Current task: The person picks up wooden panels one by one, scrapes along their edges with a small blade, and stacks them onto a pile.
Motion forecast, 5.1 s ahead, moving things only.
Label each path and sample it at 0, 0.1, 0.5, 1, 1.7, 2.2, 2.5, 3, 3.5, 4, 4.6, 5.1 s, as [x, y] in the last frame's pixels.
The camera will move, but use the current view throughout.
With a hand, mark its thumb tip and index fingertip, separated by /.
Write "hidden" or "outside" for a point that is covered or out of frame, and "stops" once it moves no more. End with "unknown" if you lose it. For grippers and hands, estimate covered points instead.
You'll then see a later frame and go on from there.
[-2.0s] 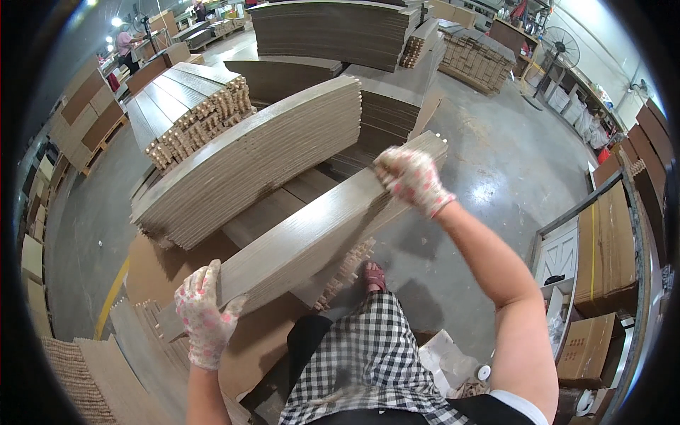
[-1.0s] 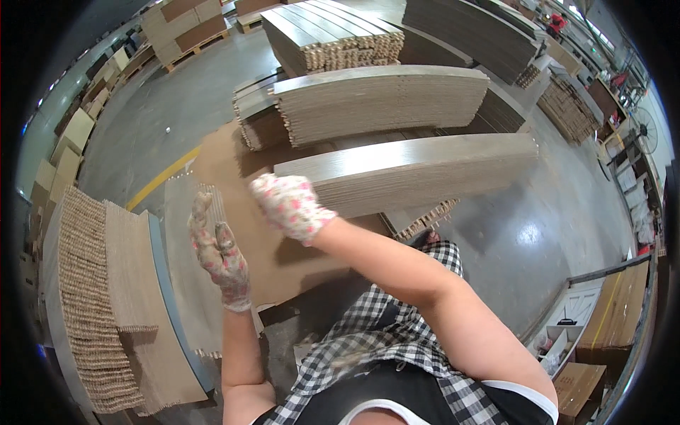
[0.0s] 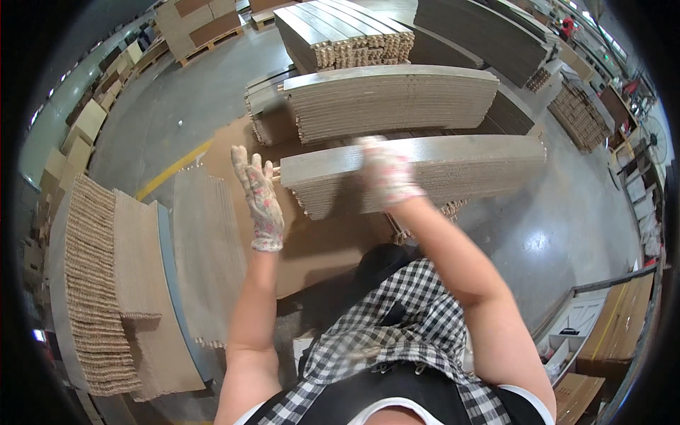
small metal blade: hidden hidden [440, 135] [485, 183] [434, 213] [468, 234] [445, 166] [519, 143] [442, 184] [330, 239] [437, 168] hidden
grey wooden panel with dowels: [420, 149] [420, 149] [424, 151] [383, 156] [256, 223] [251, 238] [268, 264] stops
grey wooden panel with dowels: hidden hidden hidden [399, 155] [399, 155] [399, 155] [399, 155] [430, 159] [410, 160] [442, 151] [438, 145] [442, 164]
left hand: [255, 173]/[238, 148] [243, 179]/[224, 155] [350, 169]/[340, 138] [364, 185]/[354, 147] [269, 278]/[252, 271] [268, 266]/[261, 265] [276, 204]/[264, 189] [315, 184]/[310, 160] [287, 175]/[273, 147] [342, 172]/[338, 138] [341, 182]/[354, 153] [344, 191]/[349, 158]
right hand: [369, 161]/[368, 155] [297, 181]/[296, 178] [437, 153]/[438, 142] [487, 198]/[485, 194] [441, 225]/[439, 221] [473, 244]/[473, 244] [451, 186]/[448, 180] [519, 151]/[518, 154] [421, 156]/[419, 155] [343, 246]/[346, 241] [442, 183]/[442, 182] [439, 159]/[439, 157]

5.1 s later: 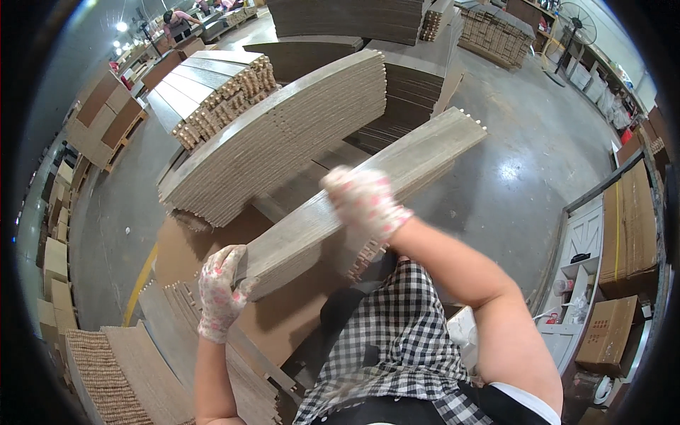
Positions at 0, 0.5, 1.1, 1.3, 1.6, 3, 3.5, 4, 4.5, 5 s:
small metal blade: hidden hidden hidden hidden [298, 332] [315, 331] [315, 330] [299, 327] [300, 209] [329, 194]
grey wooden panel with dowels: [345, 198] [353, 192] [317, 214] [317, 214] [307, 220] [241, 325] [238, 330] [226, 332] hidden hidden
grey wooden panel with dowels: [369, 185] [369, 185] [369, 185] [369, 185] [369, 185] [369, 185] [369, 185] [369, 185] [322, 202] [337, 195]
left hand: [255, 280]/[241, 247] [259, 280]/[244, 247] [185, 298]/[152, 280] [246, 278]/[219, 244] [310, 238]/[295, 212] [278, 351]/[255, 353] [271, 356]/[246, 350] [248, 332]/[233, 327] [233, 291]/[223, 285] [227, 294]/[216, 285]
right hand: [342, 190]/[340, 188] [458, 126]/[461, 125] [237, 283]/[231, 275] [249, 344]/[239, 333] [306, 333]/[304, 327] [325, 336]/[327, 331] [327, 337]/[332, 332] [309, 329]/[308, 325] [321, 213]/[321, 213] [382, 164]/[378, 163]

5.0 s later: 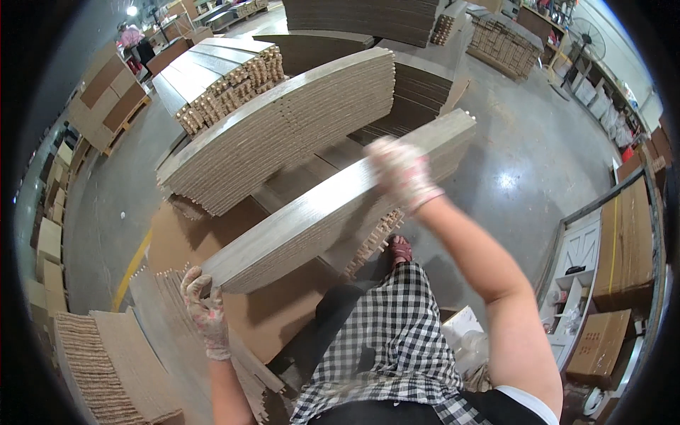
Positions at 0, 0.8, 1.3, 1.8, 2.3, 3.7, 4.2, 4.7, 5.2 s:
small metal blade: [327, 189] [381, 165] [472, 106] [486, 106] hidden [459, 117] [415, 206] [378, 267] [367, 288]
grey wooden panel with dowels: [335, 192] [354, 184] [371, 178] [368, 184] [300, 224] [326, 199] [201, 258] [222, 317] [235, 321]
left hand: [219, 287]/[208, 278] [261, 265]/[257, 231] [267, 272]/[259, 236] [266, 277]/[258, 239] [201, 290]/[182, 255] [313, 239]/[293, 202] [249, 347]/[217, 336] [256, 344]/[240, 348] [270, 332]/[257, 331]
right hand: [383, 162]/[378, 161] [384, 173]/[388, 170] [473, 116]/[473, 117] [485, 113]/[485, 111] [251, 265]/[245, 260] [463, 127]/[461, 120] [425, 218]/[422, 217] [385, 276]/[387, 276] [376, 296]/[377, 293]

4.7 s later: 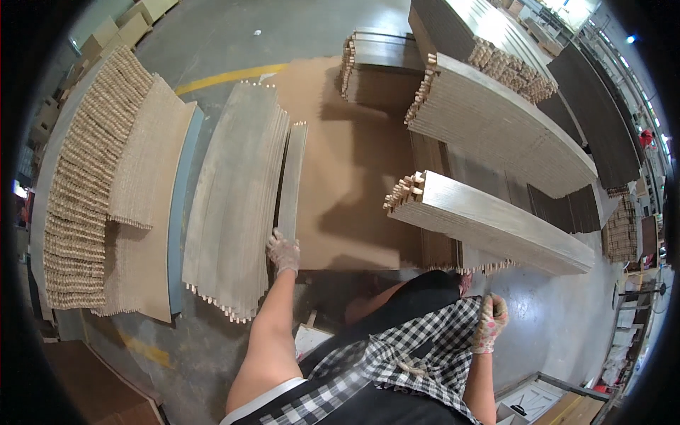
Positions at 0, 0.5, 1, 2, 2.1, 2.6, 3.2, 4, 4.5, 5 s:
small metal blade: [488, 287] [457, 292] [466, 286] [575, 245] [554, 244] [394, 236] [479, 285] hidden hidden hidden
grey wooden panel with dowels: [515, 220] [515, 220] [515, 220] [521, 221] [523, 219] [534, 227] [548, 229] [559, 241] [559, 242] [542, 229]
left hand: [295, 241]/[277, 231] [310, 240]/[297, 228] [332, 209]/[323, 199] [414, 190]/[410, 164] [401, 185]/[392, 151] [410, 186]/[406, 145] [457, 192]/[477, 184] [461, 222]/[477, 188] [463, 226]/[474, 190] [466, 223]/[480, 191]
right hand: [487, 297]/[486, 298] [460, 303]/[461, 301] [471, 298]/[472, 296] [574, 252]/[575, 256] [529, 228]/[531, 230] [396, 252]/[400, 250] [482, 294]/[482, 288] [578, 247]/[577, 246] [587, 251]/[587, 249] [541, 230]/[540, 234]

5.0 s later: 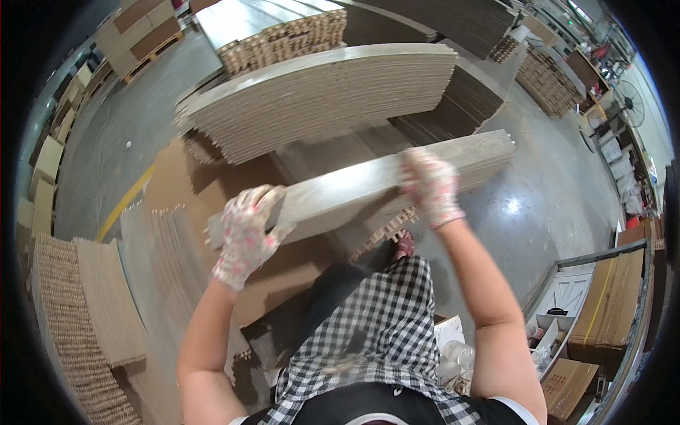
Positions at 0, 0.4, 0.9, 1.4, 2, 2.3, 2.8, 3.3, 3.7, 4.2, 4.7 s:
small metal blade: hidden hidden hidden hidden [362, 256] [325, 276] [334, 280] [335, 280] [338, 280] [334, 283] [331, 285]
grey wooden panel with dowels: [361, 183] [335, 195] [328, 194] [325, 189] [255, 196] [192, 254] [202, 279] [202, 277] [208, 276] [203, 273] [197, 277]
left hand: [288, 230]/[279, 194] [219, 246]/[214, 240] [226, 244]/[219, 237] [284, 216]/[264, 197] [250, 287]/[216, 266] [234, 305]/[210, 302] [238, 315]/[223, 318] [234, 315]/[218, 320] [237, 316]/[218, 320] [233, 308]/[215, 312] [225, 290]/[210, 284]
right hand: [408, 164]/[410, 169] [325, 195]/[327, 197] [245, 229]/[248, 227] [371, 173]/[370, 169] [369, 270]/[369, 267] [334, 288]/[335, 283] [341, 290]/[343, 285] [343, 290]/[344, 286] [345, 290]/[346, 285] [341, 293]/[343, 288] [339, 293]/[340, 289]

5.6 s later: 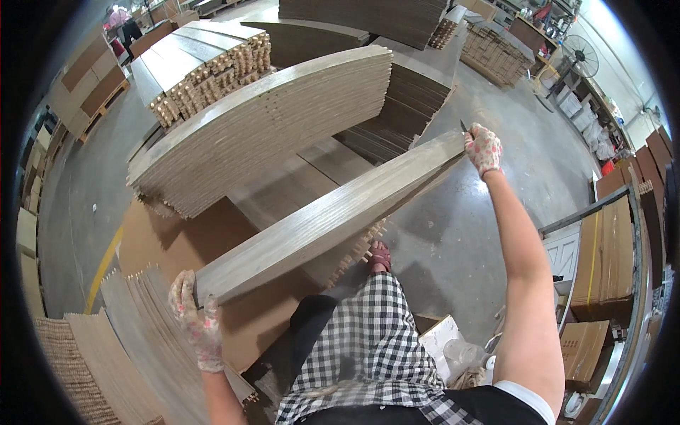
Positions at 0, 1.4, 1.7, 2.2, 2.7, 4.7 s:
small metal blade: [464, 127] [330, 222] hidden hidden hidden [230, 259]
grey wooden panel with dowels: [338, 208] [334, 203] [341, 206] [334, 212] [310, 220] [296, 228]
left hand: [209, 296]/[189, 273] [243, 270]/[230, 237] [242, 283]/[223, 249] [248, 278]/[226, 245] [135, 353]/[111, 329] [204, 299]/[181, 287]
right hand: [464, 136]/[468, 137] [344, 241]/[346, 235] [364, 196]/[363, 191] [408, 167]/[410, 164] [196, 332]/[188, 325] [251, 265]/[252, 265]

